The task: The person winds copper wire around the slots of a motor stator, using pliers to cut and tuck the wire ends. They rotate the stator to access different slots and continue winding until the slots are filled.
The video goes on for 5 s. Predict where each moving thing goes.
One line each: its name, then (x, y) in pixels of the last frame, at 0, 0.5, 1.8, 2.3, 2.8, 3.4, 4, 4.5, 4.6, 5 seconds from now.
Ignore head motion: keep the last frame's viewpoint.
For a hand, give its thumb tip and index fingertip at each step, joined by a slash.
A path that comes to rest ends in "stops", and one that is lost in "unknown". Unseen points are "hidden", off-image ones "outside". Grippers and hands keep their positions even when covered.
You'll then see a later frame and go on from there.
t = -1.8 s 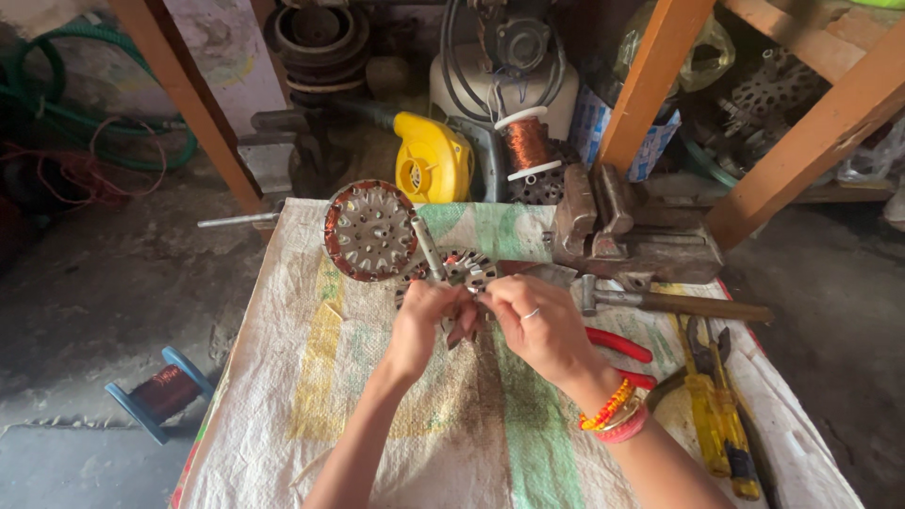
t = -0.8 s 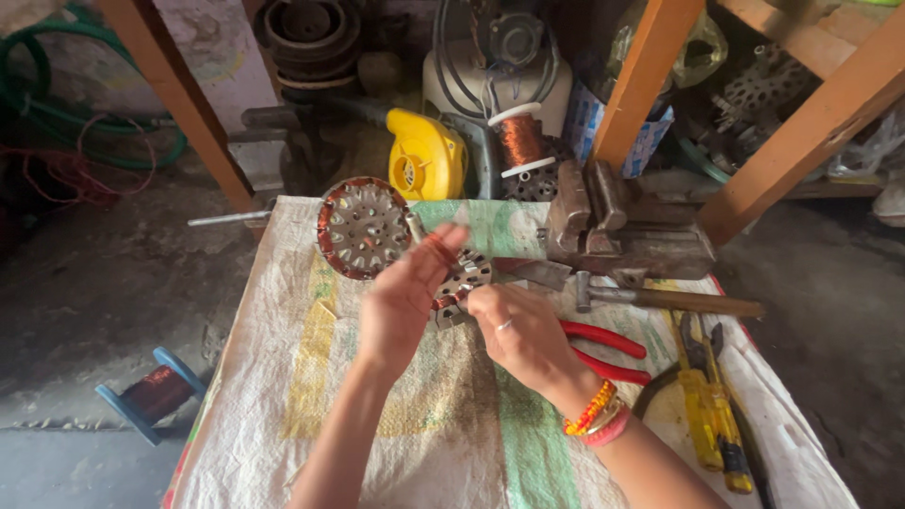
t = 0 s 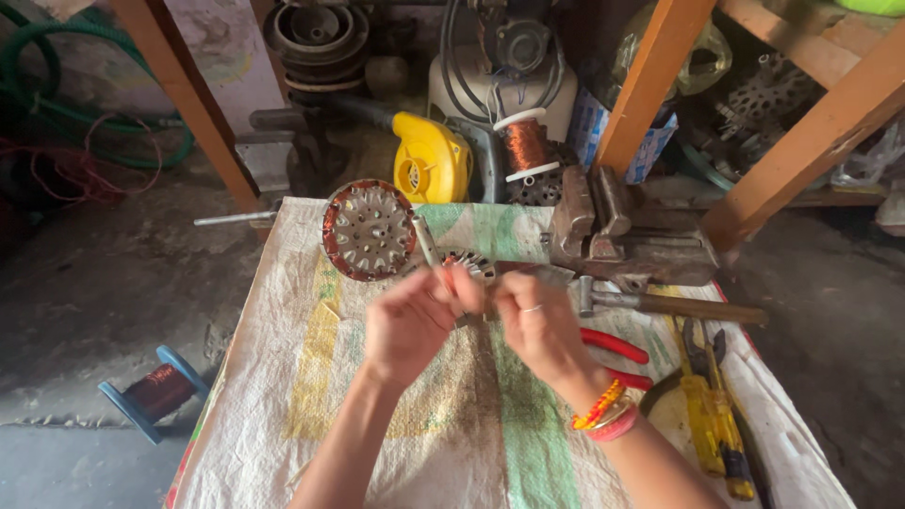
small coil of copper wire: (447, 283) (459, 328) (474, 316) (472, 323) (474, 283) (476, 303) (481, 321) (479, 328) (469, 305) (475, 318)
left hand: (424, 264)/(462, 286) (448, 296)/(469, 330) (457, 285)/(482, 332) (463, 297)/(481, 334) (453, 286)/(477, 289) (454, 282)/(482, 307) (466, 293)/(502, 334) (471, 305)/(495, 339) (448, 281)/(477, 308) (465, 298)/(491, 325)
right hand: (499, 291)/(502, 287) (481, 305)/(496, 302) (497, 287)/(509, 283) (499, 295)/(508, 287) (497, 298)/(504, 295) (497, 295)/(504, 295) (504, 296)/(513, 290) (495, 297)/(513, 293) (494, 294)/(507, 287) (491, 303)/(501, 302)

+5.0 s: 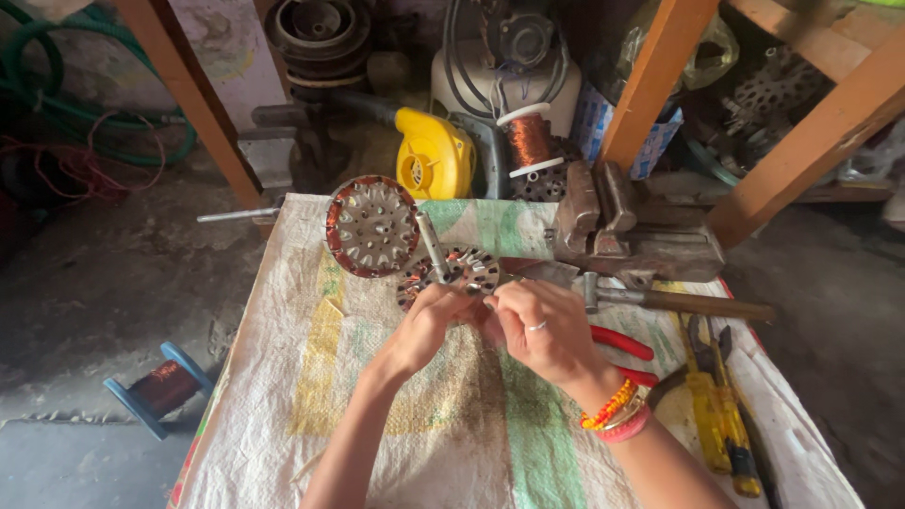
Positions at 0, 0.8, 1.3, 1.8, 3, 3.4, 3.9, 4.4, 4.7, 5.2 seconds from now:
small coil of copper wire: (478, 314) (478, 293) (457, 257) (462, 277) (472, 279) (471, 285) (476, 290) (480, 286) (481, 284) (477, 278)
left hand: (469, 294)/(495, 321) (463, 293)/(470, 303) (429, 254)/(470, 235) (437, 261)/(475, 272) (434, 263)/(475, 256) (455, 269)/(476, 259) (463, 278)/(482, 284) (490, 290)/(494, 292) (486, 290)/(478, 275) (465, 279)/(466, 269)
right hand: (494, 299)/(504, 298) (498, 295)/(497, 294) (489, 305)/(488, 292) (493, 288)/(506, 285) (497, 291)/(492, 252) (471, 309)/(496, 243) (481, 304)/(497, 243) (481, 312)/(472, 256) (488, 305)/(477, 252) (494, 293)/(487, 273)

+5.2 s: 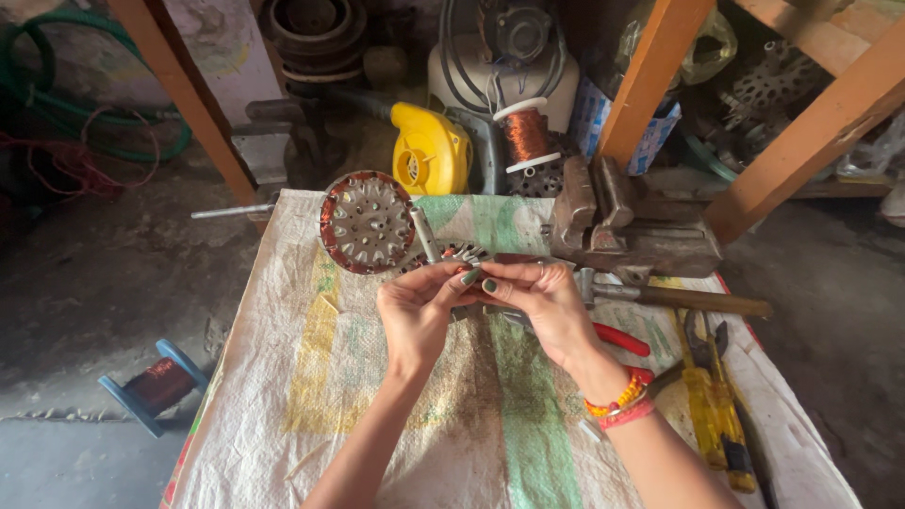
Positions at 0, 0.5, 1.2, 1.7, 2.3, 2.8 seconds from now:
left hand: (462, 275)/(463, 265) (463, 277)/(463, 263) (403, 256)/(420, 245) (429, 266)/(395, 220) (456, 275)/(421, 229) (441, 287)/(436, 229)
right hand: (491, 289)/(484, 269) (481, 285)/(476, 255) (543, 269)/(527, 237) (532, 255)/(539, 201) (504, 294)/(503, 257) (515, 287)/(508, 256)

